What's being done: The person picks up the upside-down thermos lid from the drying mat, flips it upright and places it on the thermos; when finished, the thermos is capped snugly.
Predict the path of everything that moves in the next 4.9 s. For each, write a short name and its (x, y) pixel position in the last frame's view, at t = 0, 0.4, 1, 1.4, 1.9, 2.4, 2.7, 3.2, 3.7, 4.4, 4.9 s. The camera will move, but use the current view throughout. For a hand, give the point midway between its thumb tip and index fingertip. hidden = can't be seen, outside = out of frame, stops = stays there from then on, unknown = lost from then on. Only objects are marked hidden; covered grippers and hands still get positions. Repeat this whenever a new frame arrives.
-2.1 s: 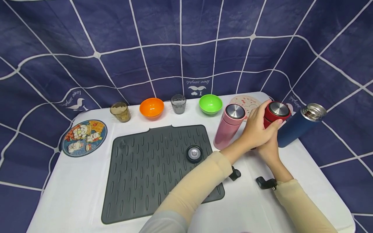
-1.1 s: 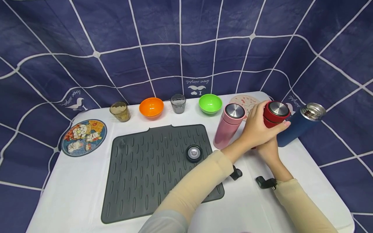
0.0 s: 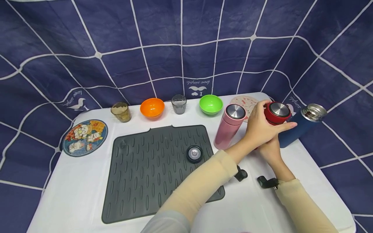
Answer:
left hand: (282, 111) (282, 111) (288, 111) (289, 113) (288, 113) (288, 112) (286, 114) (286, 112) (288, 117) (286, 115) (284, 113)

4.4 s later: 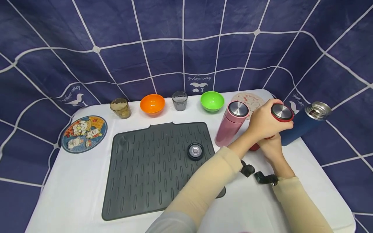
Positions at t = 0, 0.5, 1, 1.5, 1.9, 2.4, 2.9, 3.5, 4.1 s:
left hand: (290, 113) (288, 111) (287, 114) (287, 111) (284, 113) (283, 112) (268, 175) (191, 150) (195, 153)

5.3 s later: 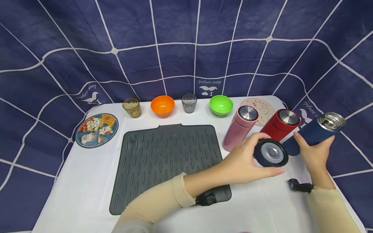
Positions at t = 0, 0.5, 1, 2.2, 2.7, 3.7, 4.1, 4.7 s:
dark blue thermos lid: (271, 153) (345, 136) (357, 123) (338, 121) (337, 121) (339, 120) (339, 121) (336, 120)
left hand: (278, 156) (354, 137) (361, 127) (343, 117) (343, 119) stops

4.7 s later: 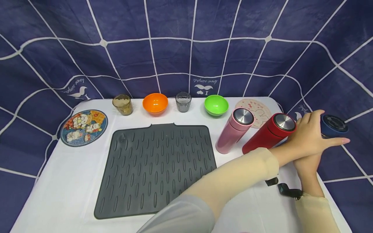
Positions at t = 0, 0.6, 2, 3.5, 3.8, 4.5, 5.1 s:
left hand: (339, 126) (336, 123) (333, 126) (330, 125) (332, 127) (333, 125) (339, 127)
right hand: (301, 138) (303, 135) (306, 137) (310, 137) (305, 137) (309, 138) (300, 143)

